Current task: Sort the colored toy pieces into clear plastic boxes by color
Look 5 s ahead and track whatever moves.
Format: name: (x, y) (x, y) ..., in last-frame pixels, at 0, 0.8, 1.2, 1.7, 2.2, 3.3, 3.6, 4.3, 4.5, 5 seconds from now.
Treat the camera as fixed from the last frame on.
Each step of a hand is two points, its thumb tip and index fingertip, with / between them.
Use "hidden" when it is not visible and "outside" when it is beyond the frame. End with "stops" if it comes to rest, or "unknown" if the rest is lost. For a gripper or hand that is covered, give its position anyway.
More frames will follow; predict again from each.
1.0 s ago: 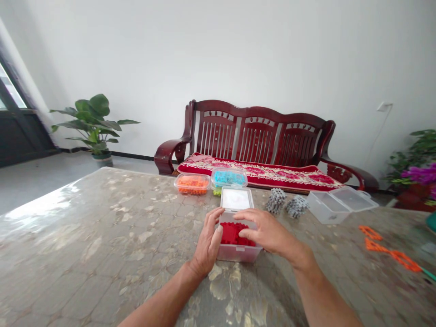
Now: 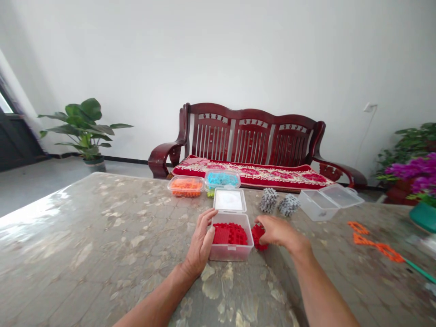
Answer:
red waffle block: hidden hidden hidden hidden hidden (261, 236) (260, 236) (239, 219) (236, 230) (238, 234)

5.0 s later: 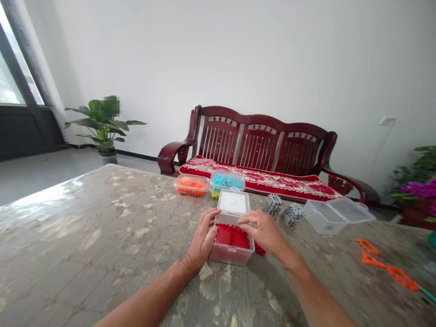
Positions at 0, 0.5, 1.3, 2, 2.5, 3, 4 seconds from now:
red waffle block: (260, 248) (261, 241) (226, 234) (224, 234) (224, 234) hidden hidden
red waffle block: hidden hidden hidden (260, 240) (263, 234) (227, 233) (228, 231)
right hand: (244, 224)/(238, 226) (261, 251)/(256, 235) (229, 229)/(224, 232) (258, 243)/(257, 228) (265, 239)/(262, 222) (235, 235)/(227, 233) (248, 212)/(250, 203)

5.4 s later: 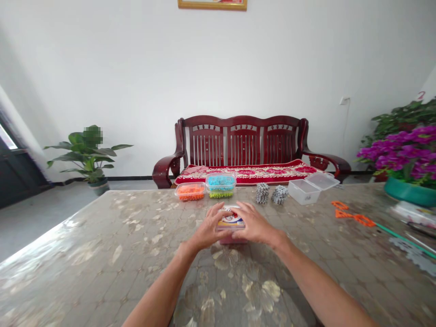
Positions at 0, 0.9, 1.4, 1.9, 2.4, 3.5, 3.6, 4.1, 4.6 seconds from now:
clear plastic box with labeled lid: (231, 225) (230, 225) (232, 224) (235, 220) (237, 217) (236, 215) (236, 215) (224, 212) (192, 204)
clear plastic box with plain lid: (305, 192) (305, 192) (305, 192) (305, 192) (305, 192) (307, 198) (304, 205) (276, 231) (256, 231)
left hand: (232, 231)/(233, 215) (231, 232)/(234, 218) (231, 239)/(228, 210) (235, 236)/(228, 208) (237, 226)/(228, 204) (235, 225)/(227, 203) (235, 225)/(227, 203) (223, 223)/(216, 202) (187, 212)/(187, 194)
right hand: (232, 236)/(228, 210) (229, 231)/(227, 212) (238, 236)/(239, 208) (241, 233)/(244, 206) (255, 229)/(251, 208) (310, 202)/(306, 201) (310, 210)/(306, 210) (292, 245)/(281, 246) (275, 248)/(259, 240)

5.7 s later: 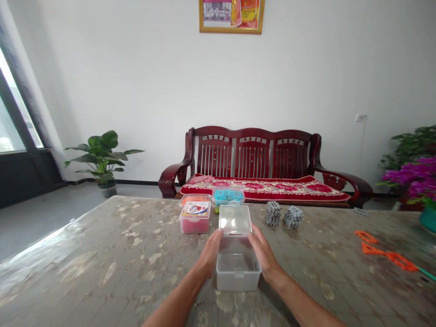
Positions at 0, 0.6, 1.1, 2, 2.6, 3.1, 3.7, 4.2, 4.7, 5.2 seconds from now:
clear plastic box with plain lid: (238, 262) (236, 249) stops
stack of gray waffle blocks: (273, 213) (273, 213) (273, 213) (272, 213) (265, 228) (263, 237) (257, 234) stops
gray waffle block: hidden hidden hidden hidden hidden hidden (263, 229) (251, 229) (230, 253) (230, 253)
left hand: (224, 229)/(231, 230) (217, 224)/(223, 220) (216, 224)/(223, 222) (225, 245)/(225, 225) (225, 243)/(226, 224) unknown
right hand: (249, 231)/(245, 222) (273, 228)/(279, 220) (267, 220)/(285, 214) (270, 220)/(280, 214) (264, 239)/(267, 224) (263, 252)/(264, 228) (264, 238)/(259, 214) (251, 236)/(244, 210) (252, 228)/(245, 214) (264, 237)/(256, 216)

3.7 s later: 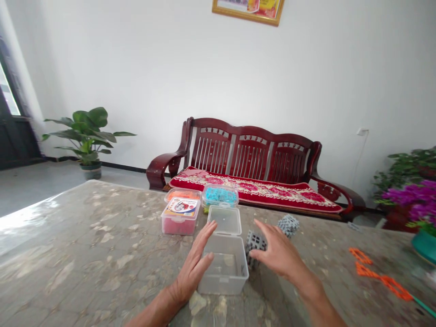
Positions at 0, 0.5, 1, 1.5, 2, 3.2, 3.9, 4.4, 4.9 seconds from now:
gray waffle block: (256, 240) (243, 240) (216, 267) (216, 267) (216, 267) (216, 267) (216, 267) hidden hidden
gray waffle block: hidden hidden hidden (256, 239) (255, 235) (234, 268) (234, 268) hidden hidden
gray waffle block: hidden hidden hidden hidden hidden (257, 241) (255, 234) (229, 263) (224, 266)
right hand: (256, 250)/(254, 221) (243, 248)/(238, 216) (244, 237)/(238, 220) (256, 249)/(249, 223) (253, 243)/(247, 218) (258, 246)/(251, 233) (256, 244)/(248, 223) (240, 253)/(229, 259) (239, 260)/(233, 272)

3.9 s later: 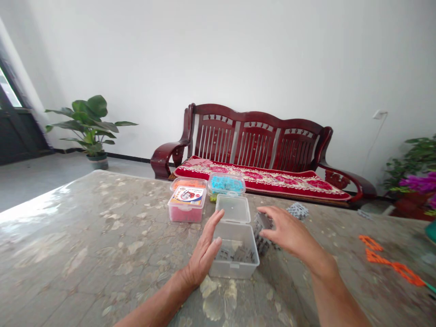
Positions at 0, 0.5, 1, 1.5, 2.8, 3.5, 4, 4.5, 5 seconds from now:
gray waffle block: (264, 222) (238, 251) (233, 253) (236, 255) (236, 255) hidden hidden hidden hidden
gray waffle block: hidden hidden hidden (279, 240) (280, 226) (235, 250) (235, 250) (235, 250) hidden
gray waffle block: hidden hidden hidden hidden (277, 241) (277, 241) (277, 241) (280, 237) (232, 234)
right hand: (265, 232)/(256, 211) (249, 241)/(238, 246) (248, 247)/(242, 258) (281, 232)/(271, 221) (278, 234)/(270, 210) (254, 246)/(233, 226) (284, 245)/(280, 224) (284, 239)/(279, 218) (243, 244)/(225, 217)

